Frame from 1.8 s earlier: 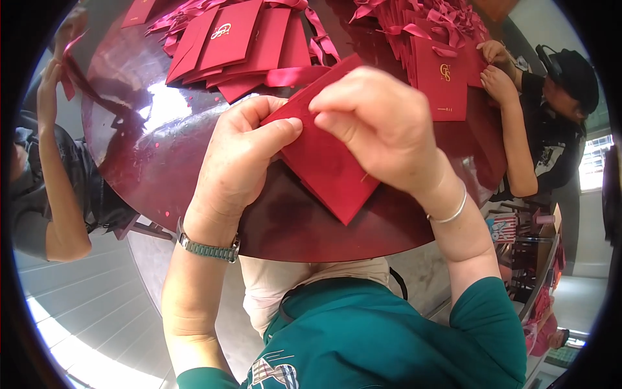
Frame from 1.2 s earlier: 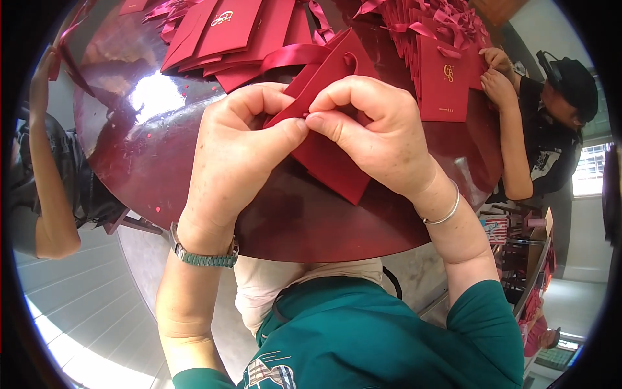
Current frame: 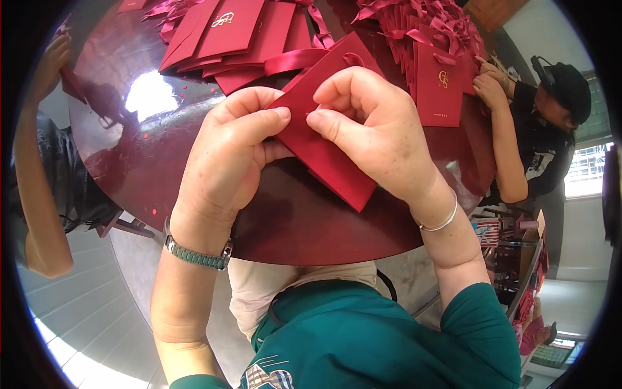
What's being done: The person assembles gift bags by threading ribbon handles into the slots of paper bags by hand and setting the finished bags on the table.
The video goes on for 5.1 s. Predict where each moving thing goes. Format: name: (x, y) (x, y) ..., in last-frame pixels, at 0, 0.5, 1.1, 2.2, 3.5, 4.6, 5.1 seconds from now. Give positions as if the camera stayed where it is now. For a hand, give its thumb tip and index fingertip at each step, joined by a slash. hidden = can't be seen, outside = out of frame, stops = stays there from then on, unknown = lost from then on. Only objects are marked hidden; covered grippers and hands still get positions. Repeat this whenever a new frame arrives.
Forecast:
red paper gift bag with gold logo: (332, 124) (337, 131) (334, 135) (331, 122) (325, 132) (319, 158) (318, 162)
pink satin ribbon: (294, 61) (292, 71) (293, 73) (287, 66) (313, 139) (298, 136) (307, 152)
left hand: (281, 106)/(291, 98) (284, 107)/(302, 97) (285, 109)/(305, 97) (288, 113)/(285, 109) (286, 105)/(297, 115) (246, 82)/(257, 94) (244, 88)/(252, 104)
right hand: (313, 114)/(319, 106) (320, 126)/(321, 107) (328, 128)/(322, 119) (317, 118)/(313, 112) (323, 136)/(316, 50) (329, 150)/(328, 138) (357, 73)/(342, 47)

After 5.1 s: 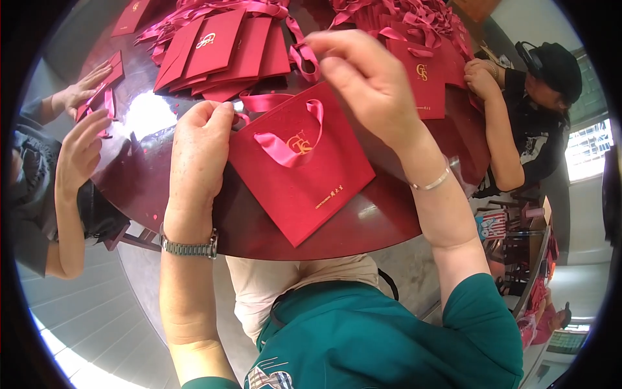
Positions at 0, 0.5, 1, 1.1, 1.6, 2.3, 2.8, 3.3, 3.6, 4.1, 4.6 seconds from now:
red paper gift bag with gold logo: (299, 163) (298, 188) (311, 200) (320, 200) (322, 210) (325, 205) (318, 205) (211, 220) (209, 241) (229, 277) (296, 229)
pink satin ribbon: (289, 156) (276, 148) (282, 154) (292, 154) (303, 165) (292, 160) (278, 139) (222, 139) (180, 141) (179, 205) (181, 203)
left hand: (226, 103)/(236, 117) (186, 94)/(195, 100) (187, 104)/(182, 96) (234, 143)/(229, 123) (273, 201)/(284, 168) (267, 188)/(277, 159) (280, 161)/(279, 142) (174, 174)/(197, 135) (165, 200)/(179, 135) (168, 217)/(193, 180) (259, 185)/(260, 158)
right hand: (318, 77)/(301, 57) (286, 134)/(285, 131) (297, 138)/(290, 123) (300, 111)/(293, 101) (246, 123)/(261, 118) (259, 104)/(264, 95) (308, 133)/(308, 119) (233, 175)/(222, 141) (219, 189)/(220, 150) (240, 235)/(244, 224) (285, 174)/(277, 163)

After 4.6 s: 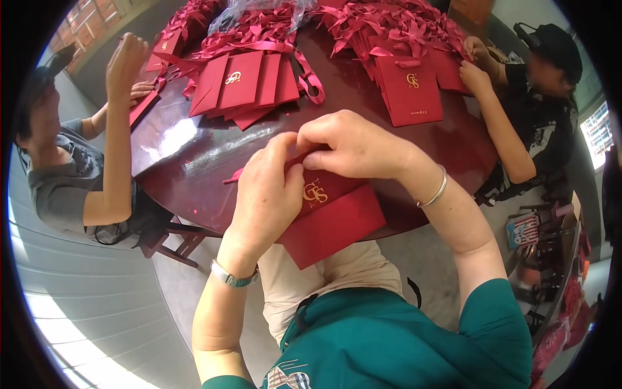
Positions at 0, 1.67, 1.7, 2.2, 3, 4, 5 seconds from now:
red paper gift bag with gold logo: (321, 202) (319, 160) stops
pink satin ribbon: (234, 178) hidden hidden (290, 103) (287, 104) stops
left hand: (293, 166)/(294, 148) (298, 129)/(300, 116) (298, 130)/(300, 116) (301, 130)/(307, 120) (298, 129)/(305, 118) (297, 126)/(302, 117) (295, 126)/(298, 117)
right hand: (312, 160)/(307, 153) (317, 115)/(317, 110) (316, 116)/(317, 110) (320, 120)/(321, 114) (318, 109)/(319, 107) (315, 116)/(316, 112) (310, 118)/(309, 114)

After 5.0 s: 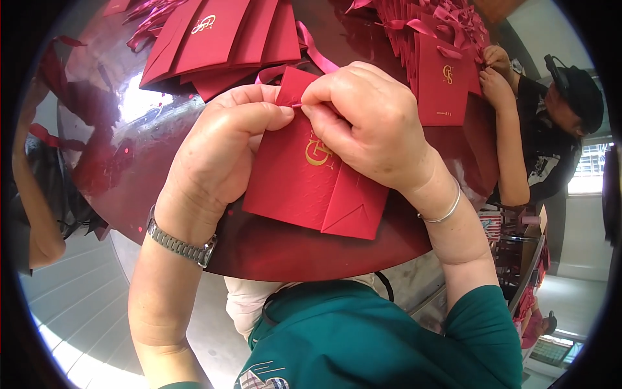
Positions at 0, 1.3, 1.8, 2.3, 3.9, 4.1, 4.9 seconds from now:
red paper gift bag with gold logo: (317, 160) (317, 156) (325, 156) (330, 162) (317, 190) (317, 190) (291, 157)
pink satin ribbon: (271, 75) (268, 74) (274, 73) (279, 72) (279, 116) (279, 116) (208, 120)
pink satin ribbon: (317, 53) (317, 50) (310, 39) (317, 43) (346, 118) (345, 124) (326, 108)
left hand: (286, 111)/(292, 96) (292, 109)/(287, 97) (285, 97)/(294, 90) (290, 109)/(300, 111) (194, 84)/(186, 54) (229, 145)/(226, 128) (225, 166)/(214, 160)
right hand: (312, 104)/(315, 100) (314, 103)/(314, 99) (316, 94)/(312, 83) (319, 114)/(314, 93) (359, 65)/(349, 60) (324, 76)/(333, 70) (371, 94)/(366, 69)

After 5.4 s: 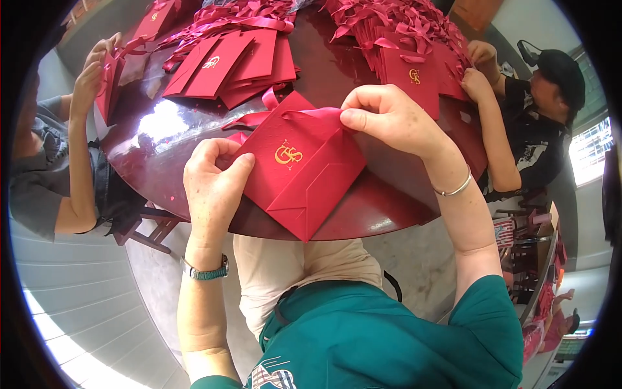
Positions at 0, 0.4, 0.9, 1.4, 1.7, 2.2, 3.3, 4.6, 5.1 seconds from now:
red paper gift bag with gold logo: (295, 163) (292, 156) (294, 157) (291, 162) (293, 162) (294, 162) (306, 171) (306, 152) (306, 143)
pink satin ribbon: (245, 121) (239, 123) (241, 123) (240, 128) (241, 129) (242, 127) (275, 108) (264, 100) (265, 93)
pink satin ribbon: (319, 115) (320, 118) (332, 127) (336, 163) (338, 144) (334, 140) (295, 90) (292, 81) (286, 76)
left hand: (247, 157)/(238, 153) (245, 153)/(236, 149) (245, 153)/(237, 149) (245, 156)/(236, 149) (246, 154)/(238, 148) (247, 151)/(241, 146) (275, 138)/(279, 130) (278, 126)/(278, 118) (276, 133)/(271, 122)
right hand: (341, 118)/(345, 124) (351, 123)/(345, 111) (360, 149)/(352, 135) (347, 202)/(327, 154) (348, 186)/(341, 152) (336, 218)/(327, 218) (296, 114)/(297, 107) (302, 126)/(298, 124) (296, 130)/(294, 128)

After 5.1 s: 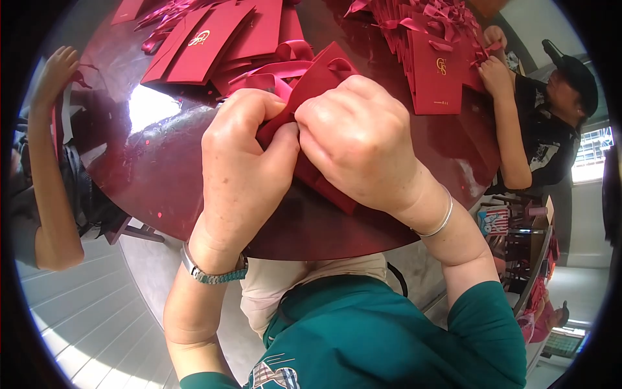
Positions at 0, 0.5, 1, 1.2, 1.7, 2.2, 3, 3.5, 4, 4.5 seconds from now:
red paper gift bag with gold logo: (321, 136) (320, 128) (308, 134) (305, 122) (319, 132) (347, 173) (361, 186) (355, 185) (369, 209) (369, 197)
pink satin ribbon: (270, 72) (262, 62) (247, 65) (242, 63) (284, 68) (290, 106) (311, 114) (299, 97) (333, 111) (306, 112)
pink satin ribbon: (299, 51) (277, 82) (271, 81) (269, 77) (276, 89) (350, 182) (338, 149) (336, 144) (360, 161) (344, 157)
left hand: (284, 124)/(278, 110) (276, 119)/(269, 108) (274, 110)/(267, 100) (267, 100)/(272, 95) (275, 118)/(275, 115) (270, 140)/(272, 133) (317, 146)/(316, 127) (329, 142)/(325, 128) (336, 176)/(346, 152) (313, 198)/(308, 172)
right hand: (312, 121)/(310, 120) (297, 111)/(300, 100) (289, 103)/(283, 83) (295, 94)/(286, 78) (305, 112)/(303, 94) (319, 132)/(318, 127) (334, 71)/(324, 71) (320, 105)/(320, 101) (344, 81)/(358, 94) (324, 120)/(332, 117)

